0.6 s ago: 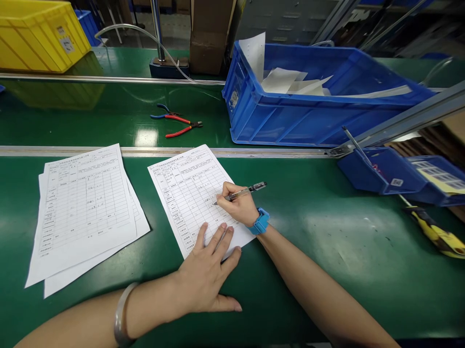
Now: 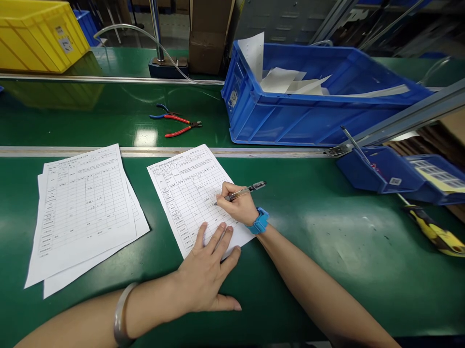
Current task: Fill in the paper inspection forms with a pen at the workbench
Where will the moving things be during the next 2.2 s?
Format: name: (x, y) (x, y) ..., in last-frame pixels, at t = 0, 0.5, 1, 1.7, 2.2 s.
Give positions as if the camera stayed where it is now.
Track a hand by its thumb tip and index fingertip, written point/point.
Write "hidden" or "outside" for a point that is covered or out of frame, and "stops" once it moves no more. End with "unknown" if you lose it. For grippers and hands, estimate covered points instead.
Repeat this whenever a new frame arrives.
black and clear pen: (241, 192) (243, 190) (244, 190) (248, 188) (257, 182)
right hand: (219, 196)/(230, 201) (221, 193)/(233, 199) (224, 193)/(235, 198) (224, 191)/(236, 197) (237, 170)/(232, 173)

